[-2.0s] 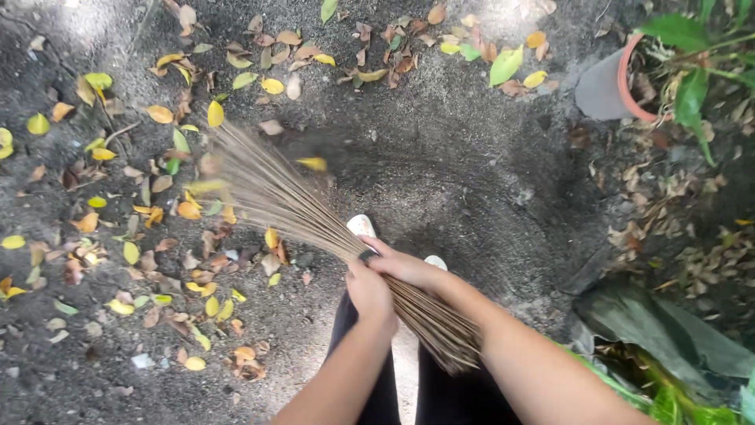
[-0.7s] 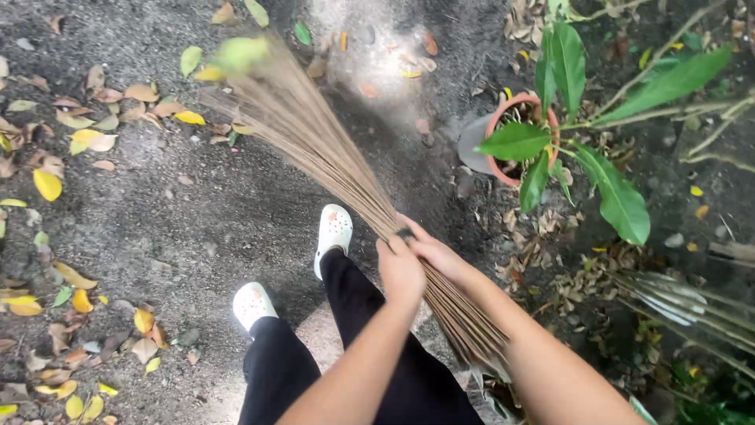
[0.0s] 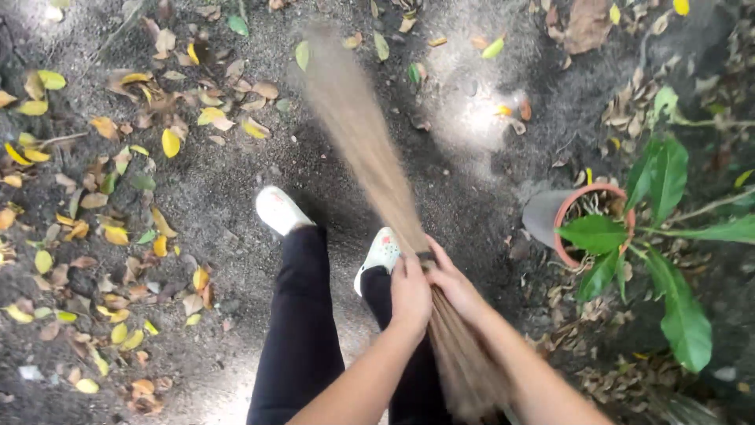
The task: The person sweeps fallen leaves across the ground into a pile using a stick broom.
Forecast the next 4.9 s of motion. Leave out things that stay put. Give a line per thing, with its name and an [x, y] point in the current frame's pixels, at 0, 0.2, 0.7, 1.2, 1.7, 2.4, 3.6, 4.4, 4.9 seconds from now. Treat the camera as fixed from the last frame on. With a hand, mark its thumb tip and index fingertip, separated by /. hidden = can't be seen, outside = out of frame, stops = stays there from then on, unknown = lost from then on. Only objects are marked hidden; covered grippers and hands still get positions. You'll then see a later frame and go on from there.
stick broom: [401, 224] [410, 228] [274, 153] [56, 117] outside outside [40, 235] outside outside
yellow and brown fallen leaves: [124, 201] [124, 201] [124, 201] outside outside outside outside outside outside
left hand: [400, 255]/[405, 256] [389, 233]/[400, 249] [261, 181]/[290, 186] [58, 123]/[108, 123] outside/[189, 14] outside [56, 235]/[72, 215] outside outside/[15, 281]
right hand: [428, 276]/[423, 235] [391, 242]/[406, 234] [261, 194]/[282, 164] [103, 135]/[99, 115] outside/[163, 16] outside [28, 249]/[53, 246] outside outside

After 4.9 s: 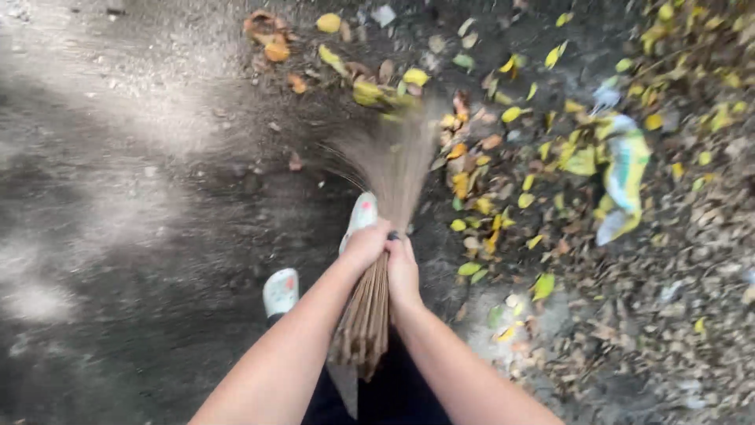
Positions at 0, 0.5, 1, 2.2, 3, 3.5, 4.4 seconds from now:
stick broom: [387, 230] [319, 144] [279, 70] outside [449, 18] outside outside
yellow and brown fallen leaves: [484, 153] [517, 154] stops
left hand: [378, 218]/[381, 226] [309, 143]/[319, 155] [275, 95]/[289, 102] outside outside/[450, 29] outside outside
right hand: [383, 240]/[376, 236] [326, 153]/[308, 144] [281, 83]/[284, 68] outside [464, 4]/[444, 19] outside outside

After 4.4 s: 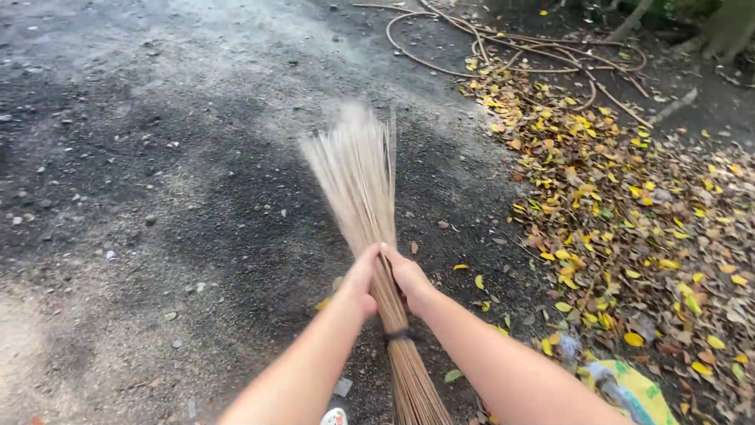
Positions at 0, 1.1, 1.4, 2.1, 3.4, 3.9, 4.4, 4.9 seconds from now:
stick broom: [380, 266] [254, 308] [338, 294] [456, 301] [431, 232] [463, 209] [504, 207] [561, 217]
yellow and brown fallen leaves: [602, 224] [602, 224] [602, 224] [525, 223] [556, 241] [553, 171] [570, 164] [614, 187]
left hand: [372, 243]/[393, 254] [263, 295]/[250, 309] [348, 281]/[347, 292] [453, 298]/[453, 300] [444, 231]/[429, 232] [460, 211]/[461, 215] [509, 203]/[503, 211] [572, 205]/[558, 213]
right hand: [386, 245]/[376, 262] [249, 303]/[228, 317] [346, 298]/[331, 304] [449, 295]/[455, 304] [433, 236]/[435, 239] [459, 207]/[469, 216] [507, 199]/[504, 206] [569, 220]/[560, 226]

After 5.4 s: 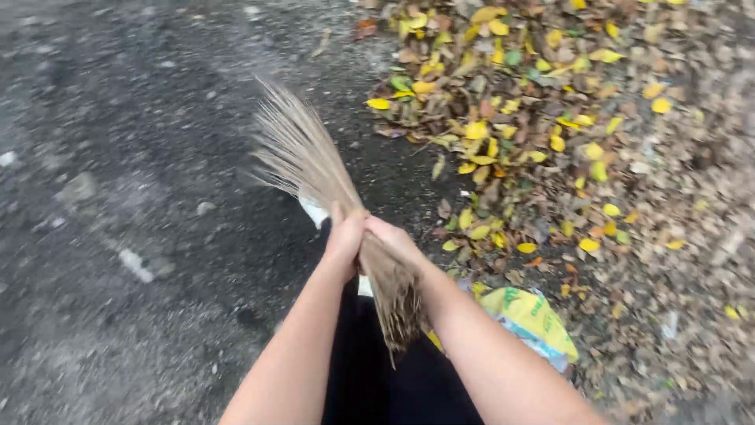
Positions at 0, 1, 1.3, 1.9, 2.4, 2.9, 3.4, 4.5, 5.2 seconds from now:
stick broom: [348, 215] [392, 62] [377, 30] outside outside outside outside outside outside
yellow and brown fallen leaves: [513, 130] outside outside outside outside outside outside stops
left hand: [363, 210]/[334, 197] [389, 66]/[401, 52] [402, 20]/[400, 42] outside outside outside outside outside outside
right hand: [365, 219]/[354, 225] [377, 75]/[402, 82] [380, 39]/[373, 66] outside outside outside outside outside outside

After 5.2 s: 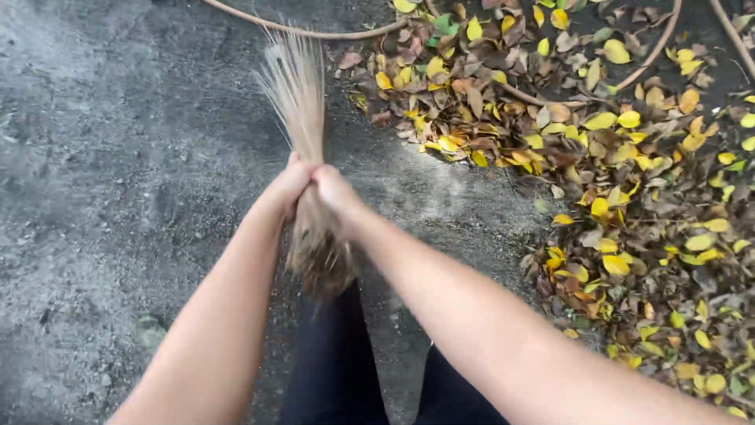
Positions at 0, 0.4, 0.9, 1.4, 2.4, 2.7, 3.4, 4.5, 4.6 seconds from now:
stick broom: [309, 165] [337, 151] [336, 115] [366, 110] outside outside outside [396, 0] [348, 32]
yellow and brown fallen leaves: [608, 183] [544, 14] outside outside outside outside outside [649, 54] [655, 72]
left hand: [323, 167]/[309, 153] [328, 179]/[354, 140] [328, 131]/[348, 104] [359, 138]/[376, 113] outside outside outside [375, 21]/outside [364, 39]/[345, 19]
right hand: [312, 172]/[298, 182] [312, 175]/[339, 166] [325, 119]/[333, 116] [348, 112]/[369, 117] outside outside outside [376, 26]/[376, 14] [356, 28]/[320, 31]

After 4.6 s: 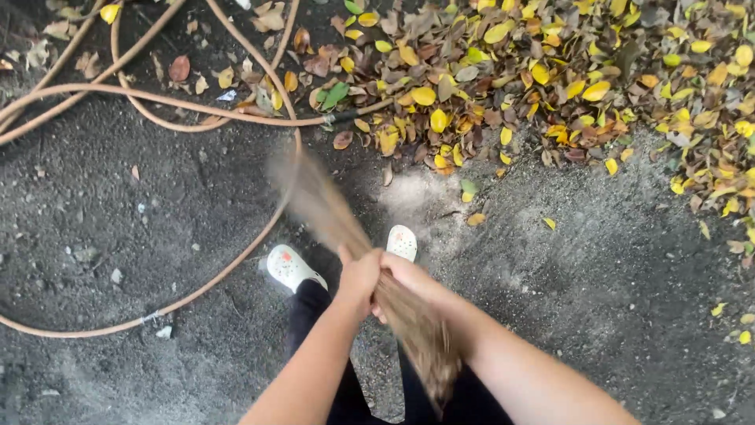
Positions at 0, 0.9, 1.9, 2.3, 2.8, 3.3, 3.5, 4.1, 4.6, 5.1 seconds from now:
stick broom: [366, 260] [480, 182] [354, 180] [157, 161] [67, 114] [164, 148] [185, 134] [229, 148] [269, 123] [334, 93]
yellow and brown fallen leaves: [560, 89] [666, 91] [555, 49] [450, 15] [450, 15] [450, 15] [458, 7] [507, 7] [507, 7] outside
left hand: [378, 252]/[340, 245] [485, 214]/[468, 170] [353, 193]/[358, 163] [159, 155]/[143, 162] [65, 104]/[84, 98] [167, 143]/[174, 130] [169, 142]/[207, 122] [204, 126]/[208, 122] [260, 100]/[251, 98] [337, 94]/[349, 81]
right hand: [374, 258]/[363, 286] [475, 215]/[484, 198] [341, 187]/[360, 181] [152, 160]/[158, 172] [73, 125]/[93, 145] [172, 157]/[168, 171] [168, 143]/[203, 136] [254, 148]/[253, 185] [268, 114]/[266, 143] [325, 100]/[326, 96]

